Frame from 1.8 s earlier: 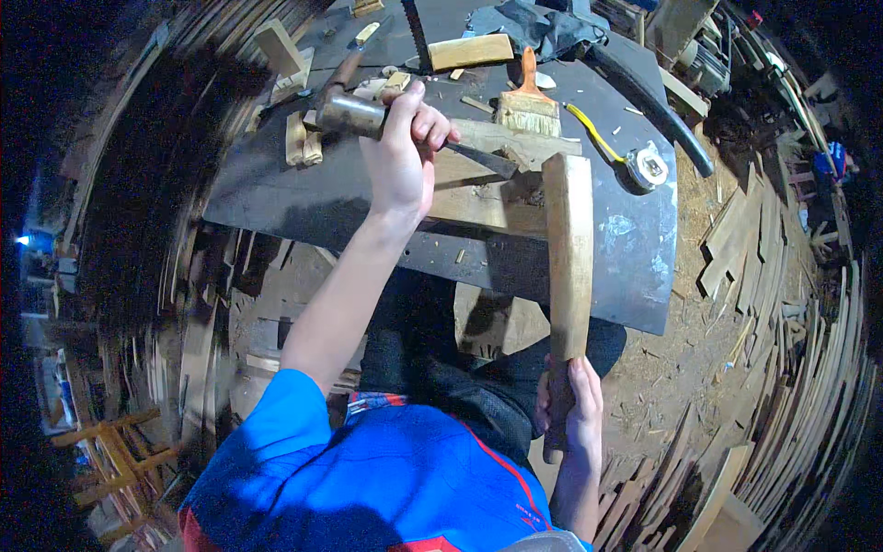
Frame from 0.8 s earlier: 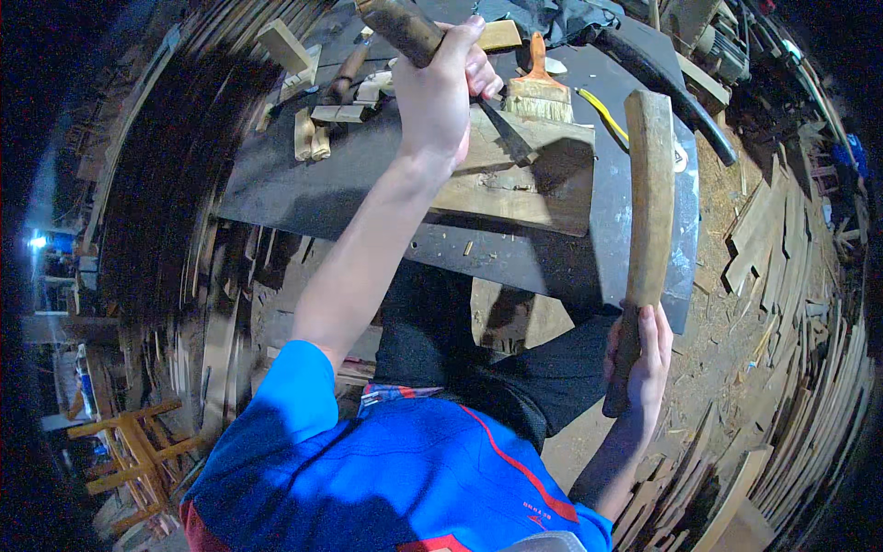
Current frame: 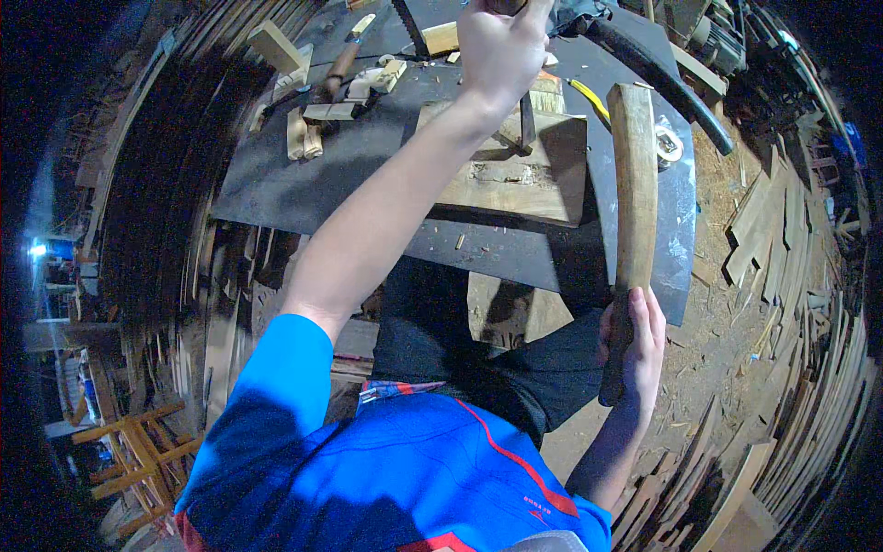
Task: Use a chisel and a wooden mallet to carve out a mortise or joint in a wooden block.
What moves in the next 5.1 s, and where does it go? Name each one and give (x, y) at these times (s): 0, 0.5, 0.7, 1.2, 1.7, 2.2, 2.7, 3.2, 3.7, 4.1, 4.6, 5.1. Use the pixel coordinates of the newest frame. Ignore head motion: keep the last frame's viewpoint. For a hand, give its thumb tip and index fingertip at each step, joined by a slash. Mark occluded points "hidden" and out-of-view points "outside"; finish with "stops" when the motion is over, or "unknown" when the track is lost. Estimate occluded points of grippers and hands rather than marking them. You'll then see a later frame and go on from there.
wooden-handled chisel: (520, 55) (504, 59) (497, 60) (503, 59) (467, 54) (532, 108) (492, 84) (463, 54) (460, 64) (461, 64) (461, 63) (469, 42)
small wood piece: (513, 145) (509, 144) (509, 144) (513, 143) (520, 136) (503, 141) (487, 145) (487, 145) (487, 145) (487, 145) (487, 145) hidden
left hand: outside/(539, 40) outside/(511, 39) outside/(501, 33) outside/(514, 50) outside/(461, 7) (511, 127)/(531, 98) (532, 117)/(516, 94) outside outside/(484, 10) outside/(478, 29) outside/(481, 29) (518, 22)/(495, 27)

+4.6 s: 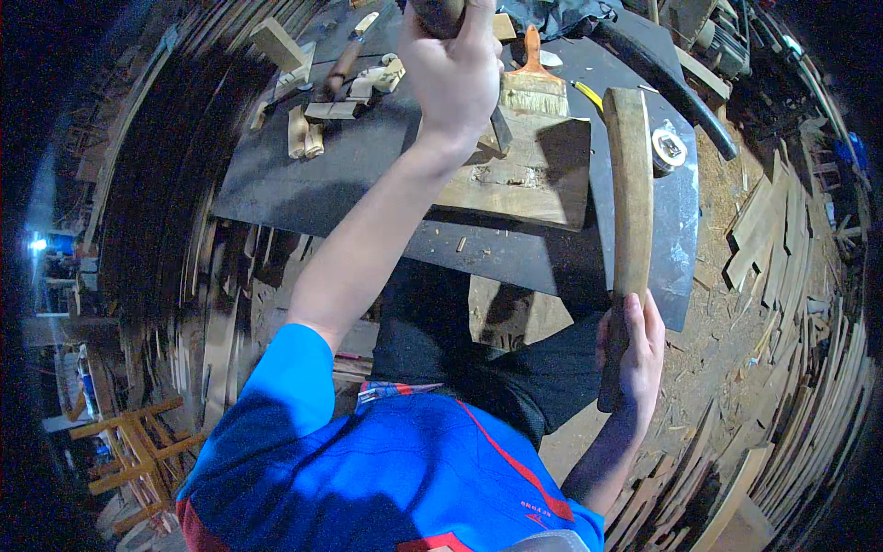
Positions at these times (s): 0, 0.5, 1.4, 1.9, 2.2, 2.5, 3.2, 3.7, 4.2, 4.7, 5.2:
wooden-handled chisel: (466, 63) (475, 43) (527, 40) (549, 46) (528, 48) (514, 35) (507, 44) (547, 45) (516, 40) (411, 143) (337, 152)
long wooden club mallet: (632, 243) (624, 239) (731, 65) hidden (772, 126) (809, 97) (665, 53) (695, 50) (688, 52) (615, 177) (604, 154)
left hand: outside/(488, 30) (526, 23)/(502, 28) (572, 28)/(544, 18) (593, 37)/(565, 32) (575, 33)/(541, 34) (560, 21)/(533, 25) (553, 32)/(540, 27) (574, 38)/(552, 33) (555, 28)/(540, 25) (425, 135)/(434, 135) (339, 121)/(351, 128)
right hand: (635, 290)/(616, 299) (625, 292)/(611, 301) (761, 242)/(781, 221) (843, 269)/(844, 226) (778, 253)/(784, 242) (786, 236)/(799, 211) (731, 238)/(760, 226) (736, 252)/(772, 218) (722, 265)/(754, 257) (625, 263)/(651, 271) (616, 234)/(644, 242)

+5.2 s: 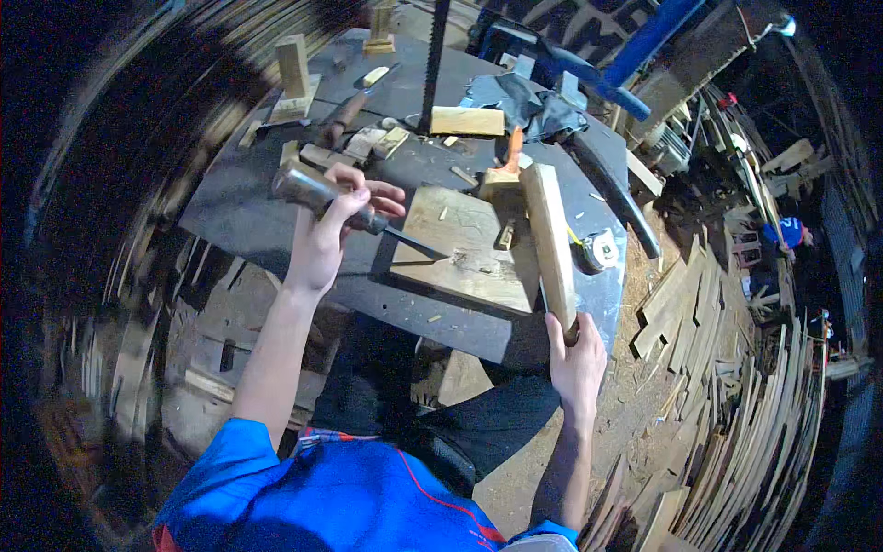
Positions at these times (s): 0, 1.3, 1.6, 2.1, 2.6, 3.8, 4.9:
wooden-handled chisel: (352, 214) (504, 263) (483, 252) (482, 260) (494, 284) (496, 301) (490, 301)
long wooden club mallet: (553, 253) (576, 280) stops
small wood piece: (506, 236) hidden (536, 283) (536, 293) (529, 315) hidden hidden
left hand: (364, 187)/(368, 195) (525, 283)/(529, 255) (511, 281)/(510, 265) (515, 286)/(515, 245) (517, 315)/(523, 277) (512, 313)/(516, 293) (509, 329)/(513, 299)
right hand: (554, 318)/(574, 325) (541, 280)/(535, 266) (530, 285)/(521, 270) (533, 297)/(526, 278) (516, 310)/(522, 287) (510, 325)/(513, 310) (503, 325)/(519, 317)

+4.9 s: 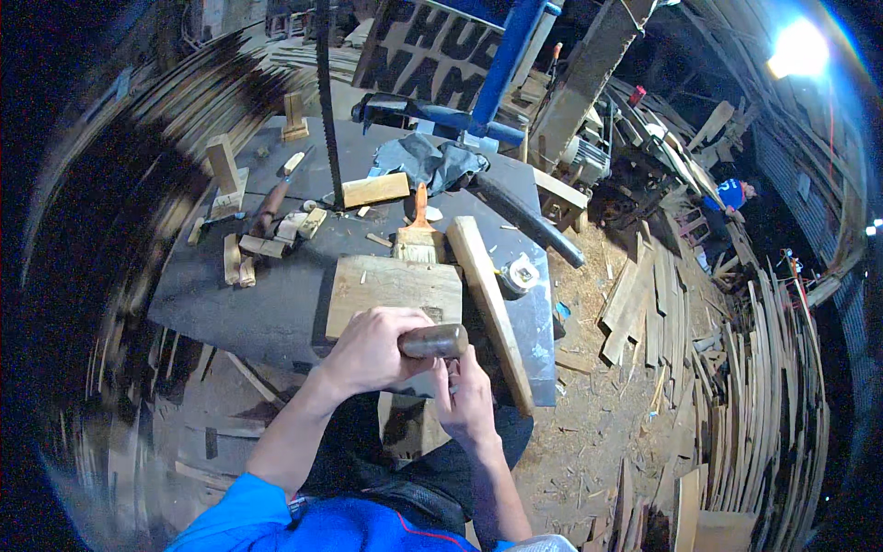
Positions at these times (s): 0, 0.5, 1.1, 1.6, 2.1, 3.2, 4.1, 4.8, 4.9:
wooden-handled chisel: (413, 342) (401, 333) (329, 269) (412, 326) (375, 317) (364, 246) (395, 311) (387, 328) (382, 327)
small wood piece: hidden hidden (466, 337) (447, 352) (413, 327) (410, 332) (408, 334) (416, 347) (417, 349)
left hand: (435, 363)/(433, 336) (421, 354)/(421, 328) (365, 274)/(345, 262) (445, 342)/(440, 317) (397, 331)/(385, 312) (373, 214)/(383, 231) (395, 326)/(397, 308) (386, 337)/(407, 313) (390, 343)/(407, 317)
right hand: (434, 362)/(447, 351) (430, 360)/(434, 351) (475, 339)/(455, 331) (455, 348)/(437, 347) (422, 342)/(425, 328) (507, 357)/(525, 342) (427, 336)/(429, 328) (429, 347)/(436, 337) (432, 350)/(437, 338)

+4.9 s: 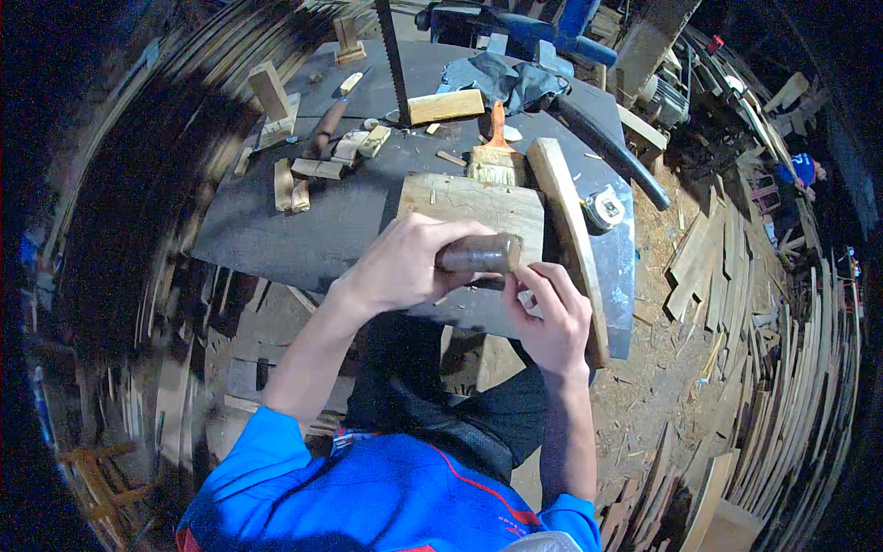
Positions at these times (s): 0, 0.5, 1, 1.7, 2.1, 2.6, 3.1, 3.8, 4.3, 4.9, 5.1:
wooden-handled chisel: (455, 255) (446, 271) (468, 245) (465, 170) (470, 160) (511, 165) (500, 162) (504, 172) (517, 163) (487, 175) (445, 178)
small wood piece: (495, 284) (504, 298) (509, 267) (506, 266) (499, 264) (499, 264) (499, 264) (501, 265) (499, 268) (504, 270) (497, 262)
left hand: (463, 274)/(485, 245) (471, 299)/(482, 267) (505, 259)/(485, 241) (491, 128)/(484, 151) (515, 130)/(501, 151) (558, 153)/(544, 160) (543, 142)/(532, 159) (551, 155)/(541, 168) (558, 148)/(534, 173) (526, 152)/(507, 163) (470, 135)/(457, 148)
right hand: (509, 285)/(517, 272) (561, 272)/(568, 253) (519, 282)/(527, 268) (513, 282)/(525, 266) (566, 304)/(577, 292) (588, 317)/(602, 309) (527, 287)/(543, 270) (515, 278)/(519, 268) (513, 278)/(521, 268) (516, 274)/(521, 274) (512, 269)/(517, 268)

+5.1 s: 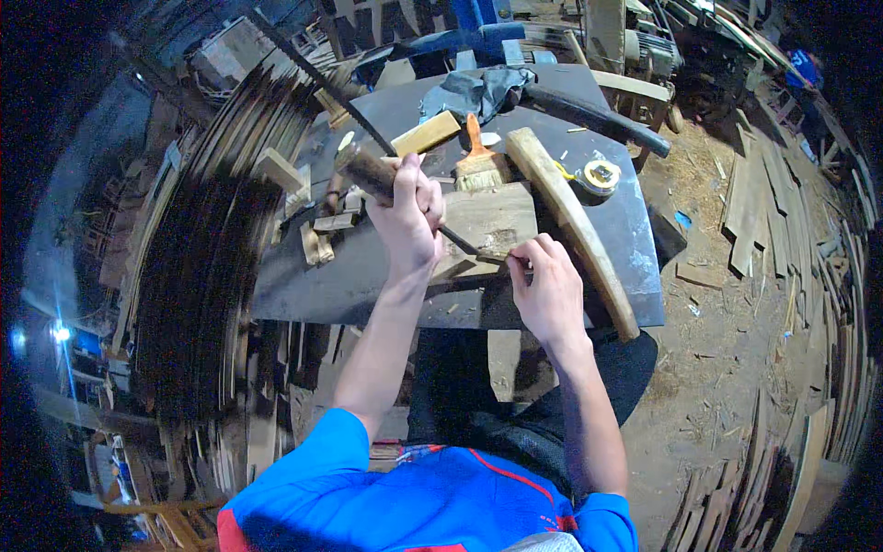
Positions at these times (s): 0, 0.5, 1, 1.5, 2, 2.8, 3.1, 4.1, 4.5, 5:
wooden-handled chisel: (404, 197) (428, 166) (449, 163) (451, 149) (446, 165) (475, 175) (501, 176) (477, 177) (479, 182) (405, 180)
long wooden club mallet: (578, 228) (578, 228) (578, 228) (578, 228) (578, 228) (704, 39) (685, 0) (590, 142) (604, 134) (615, 233)
small wood piece: (493, 258) (491, 256) (487, 256) (483, 255) (471, 253) stops
left hand: (409, 156)/(408, 170) (459, 132)/(450, 150) (481, 137)/(481, 162) (478, 124)/(481, 145) (478, 148)/(475, 167) (498, 165)/(500, 139) (527, 171)/(522, 151) (509, 169)/(501, 159) (508, 177)/(506, 165) (431, 153)/(423, 161)
right hand: (515, 261)/(520, 260) (520, 260)/(523, 255) (520, 265)/(523, 256) (517, 261)/(522, 256) (541, 261)/(552, 228) (734, 235)/(722, 221) (755, 247)/(765, 226) (673, 289)/(697, 260) (684, 302)/(708, 289) (637, 326)/(656, 332)

